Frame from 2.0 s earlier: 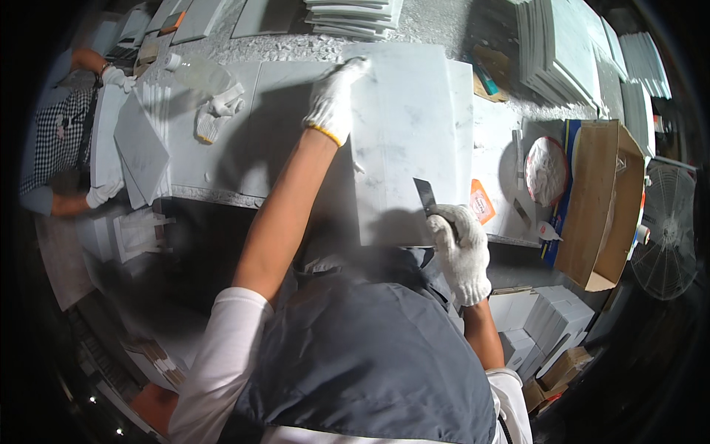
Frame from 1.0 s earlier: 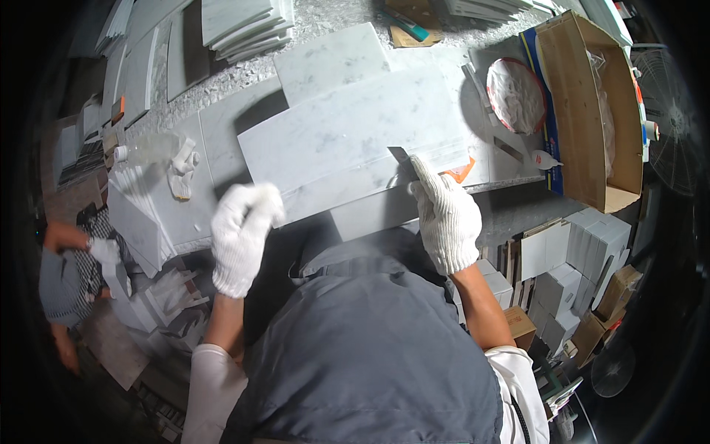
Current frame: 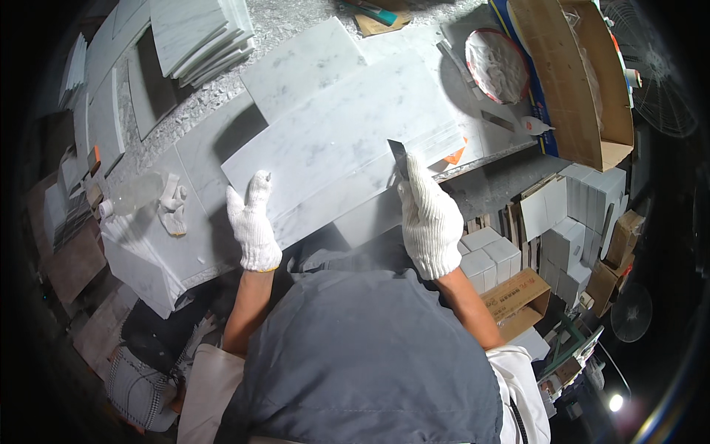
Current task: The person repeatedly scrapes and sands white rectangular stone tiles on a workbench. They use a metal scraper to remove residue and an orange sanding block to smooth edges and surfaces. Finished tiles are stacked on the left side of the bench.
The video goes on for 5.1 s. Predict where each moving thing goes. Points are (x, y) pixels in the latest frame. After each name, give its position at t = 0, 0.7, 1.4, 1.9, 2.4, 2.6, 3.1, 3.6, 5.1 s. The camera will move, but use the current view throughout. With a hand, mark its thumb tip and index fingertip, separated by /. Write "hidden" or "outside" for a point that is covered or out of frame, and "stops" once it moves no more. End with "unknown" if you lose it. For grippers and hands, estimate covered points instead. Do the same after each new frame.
white marble tile: (342, 147) (343, 147) (343, 145) (340, 142) (341, 141) (343, 140) (346, 118) (302, 82) (346, 167)
flat metal scraper blade: (398, 155) (400, 160) (380, 174) (426, 125) (442, 132) (350, 242) (525, 123) (455, 27) hidden
left hand: (261, 176)/(246, 172) (261, 173)/(242, 172) (262, 175)/(237, 181) (262, 173)/(237, 182) (270, 184)/(225, 173) (317, 239)/(298, 196) (236, 230)/(272, 175) (207, 176)/(204, 136) (455, 278)/(493, 253)
right hand: (407, 185)/(411, 152) (402, 195)/(410, 162) (403, 209)/(389, 171) (432, 162)/(428, 134) (436, 188)/(428, 145) (404, 244)/(373, 214) (511, 137)/(494, 126) (444, 51)/(432, 48) (483, 201)/(472, 177)

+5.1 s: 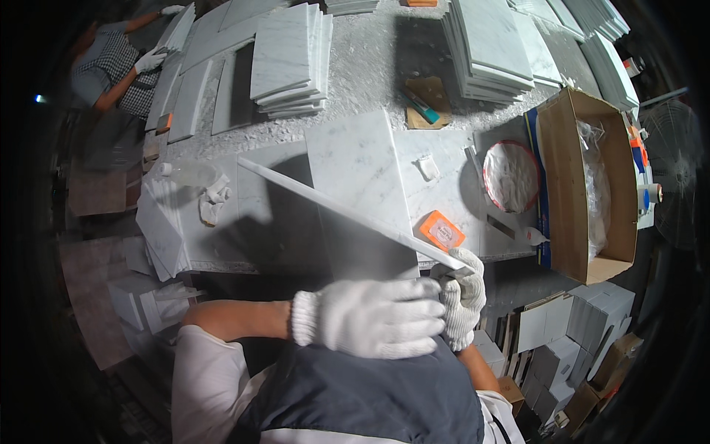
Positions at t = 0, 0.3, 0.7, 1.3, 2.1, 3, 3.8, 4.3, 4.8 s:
white marble tile: (357, 228) (357, 230) (352, 228) (356, 222) (357, 220) (359, 226) (388, 200) stops
flat metal scraper blade: hidden hidden (482, 208) (355, 219) (472, 216) (485, 219) (494, 211) (507, 193) (508, 192)
left hand: (397, 324)/(432, 315) (360, 243)/(347, 197) (355, 236)/(341, 200) (333, 215)/(328, 190) (346, 219)/(326, 180) (388, 242)/(368, 208) (381, 129)/(356, 142) (442, 174)/(419, 164) (441, 167)/(411, 162)
right hand: (448, 282)/(448, 262) (446, 288)/(444, 272) (495, 230)/(488, 213) (396, 212)/(374, 196) (489, 215)/(468, 193) (484, 237)/(480, 232) (499, 231)/(502, 218) (509, 201)/(512, 195) (452, 251)/(451, 219)

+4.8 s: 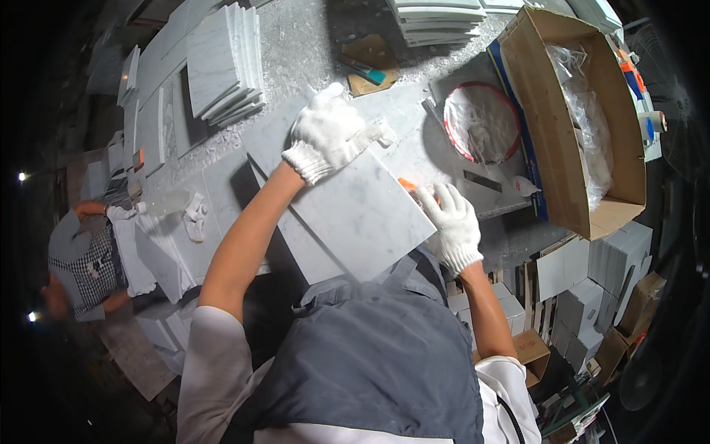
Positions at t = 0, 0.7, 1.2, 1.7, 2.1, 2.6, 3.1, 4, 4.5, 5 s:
white marble tile: (339, 189) (342, 190) (344, 187) (346, 190) (345, 187) (344, 189) (343, 192) (344, 193) (346, 197) (346, 203)
orange sanding block: (413, 190) (405, 186) (412, 193) (411, 195) (407, 188) (405, 184) (410, 191) (420, 205) (392, 171) (432, 179)
left hand: (386, 133)/(356, 134) (376, 126)/(356, 134) (375, 125)/(354, 133) (370, 126)/(356, 129) (372, 124)/(357, 126) (369, 127)/(355, 127) (367, 127)/(352, 128) (369, 123)/(353, 128) (367, 124)/(352, 129) (362, 119)/(355, 107)
right hand: (430, 218)/(420, 184) (410, 213)/(406, 178) (413, 209)/(405, 170) (412, 189)/(403, 173) (418, 200)/(410, 175) (409, 199)/(404, 170) unknown

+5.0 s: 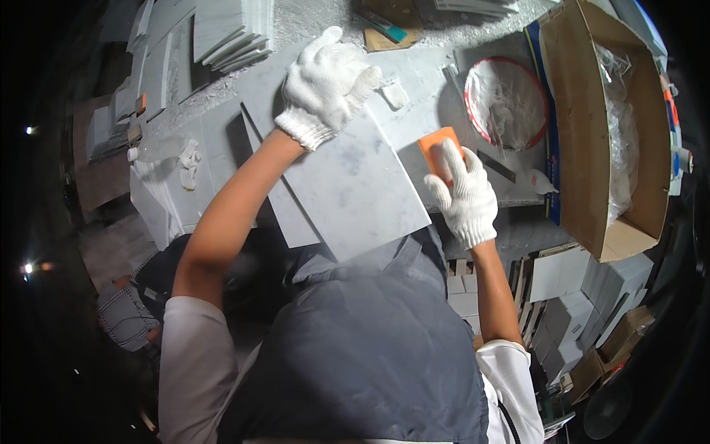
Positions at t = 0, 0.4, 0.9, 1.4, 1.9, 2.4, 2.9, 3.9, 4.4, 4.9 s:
white marble tile: (338, 164) (322, 144) (322, 150) (335, 151) (330, 163) (330, 164) (331, 156) stops
flat metal scraper blade: (496, 133) (496, 133) (496, 133) (496, 133) (496, 133) (496, 133) (496, 133) (455, 139) (364, 145) (371, 155)
orange sanding block: (442, 153) (453, 143) stops
left hand: (371, 73)/(364, 60) (366, 255)/(377, 238) (327, 155)/(319, 112) (322, 153)/(315, 112) (379, 207)/(389, 122) (365, 102)/(349, 92) (398, 108)/(373, 97) (383, 79)/(368, 64) (383, 80)/(371, 64) (385, 81)/(360, 53)
right hand: (436, 182)/(452, 149) (420, 190)/(424, 153) (392, 183)/(400, 142) (407, 229)/(412, 203) (380, 237)/(394, 202) (381, 246)/(390, 206) (416, 226)/(407, 217) (474, 158)/(474, 137) (406, 154)/(390, 140) (413, 168)/(402, 151)

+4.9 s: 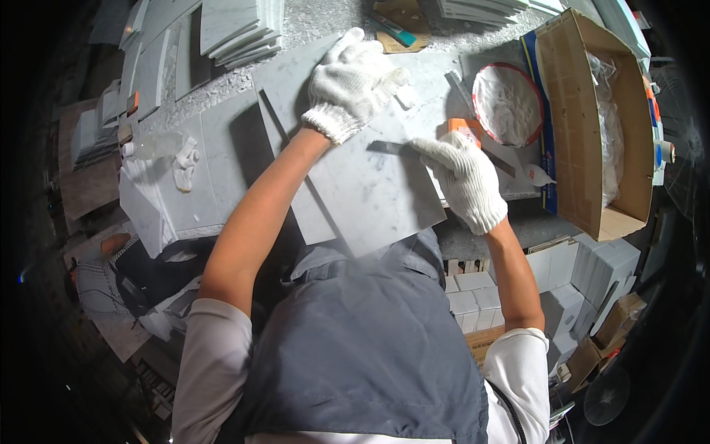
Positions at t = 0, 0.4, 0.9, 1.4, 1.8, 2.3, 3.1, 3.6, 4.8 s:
flat metal scraper blade: (392, 149) (391, 160) (381, 152) (384, 162) (388, 168) (384, 139) (518, 124) (514, 136) (514, 136)
orange sanding block: (464, 133) (464, 133) (464, 133) (464, 133) (464, 133) (464, 133) (464, 133) (464, 133) (441, 163)
left hand: (403, 80)/(377, 54) (403, 82)/(377, 56) (403, 81)/(382, 60) (403, 81)/(383, 60) (403, 78)/(380, 61) (404, 82)/(381, 63) (418, 203)/(419, 164) (410, 263)/(411, 246) (318, 97)/(344, 72)
right hand: (430, 162)/(420, 146) (427, 167)/(414, 151) (429, 161)/(405, 146) (427, 162)/(403, 145) (428, 155)/(403, 145) (432, 152)/(413, 137) (532, 140)/(533, 129) (470, 176)/(482, 151) (436, 188)/(443, 142)

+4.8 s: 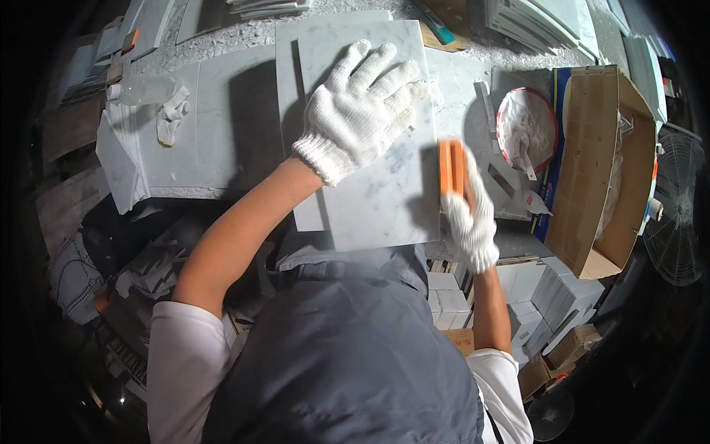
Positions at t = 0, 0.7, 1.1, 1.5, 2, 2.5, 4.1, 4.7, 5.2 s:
white marble tile: (372, 135) (371, 135) (370, 135) (371, 136) (369, 133) (371, 135) (376, 154) (349, 154) (388, 138)
orange sanding block: (453, 172) (452, 181) (453, 195) (453, 161) (451, 193) (447, 215) (470, 160) stops
left hand: (342, 72)/(377, 53) (404, 112)/(417, 82) (404, 114)/(419, 82) (402, 115)/(416, 85) (398, 112)/(410, 88) (390, 112)/(412, 92) (400, 107)/(399, 69) (389, 65)/(382, 60) (460, 81)/(453, 57)
right hand: (447, 198)/(462, 153) (432, 207)/(462, 160) (443, 212)/(459, 160) (452, 196)/(463, 154) (436, 207)/(459, 154) (431, 237)/(452, 192) (392, 254)/(412, 210) (373, 254)/(388, 165) (466, 215)/(460, 182)

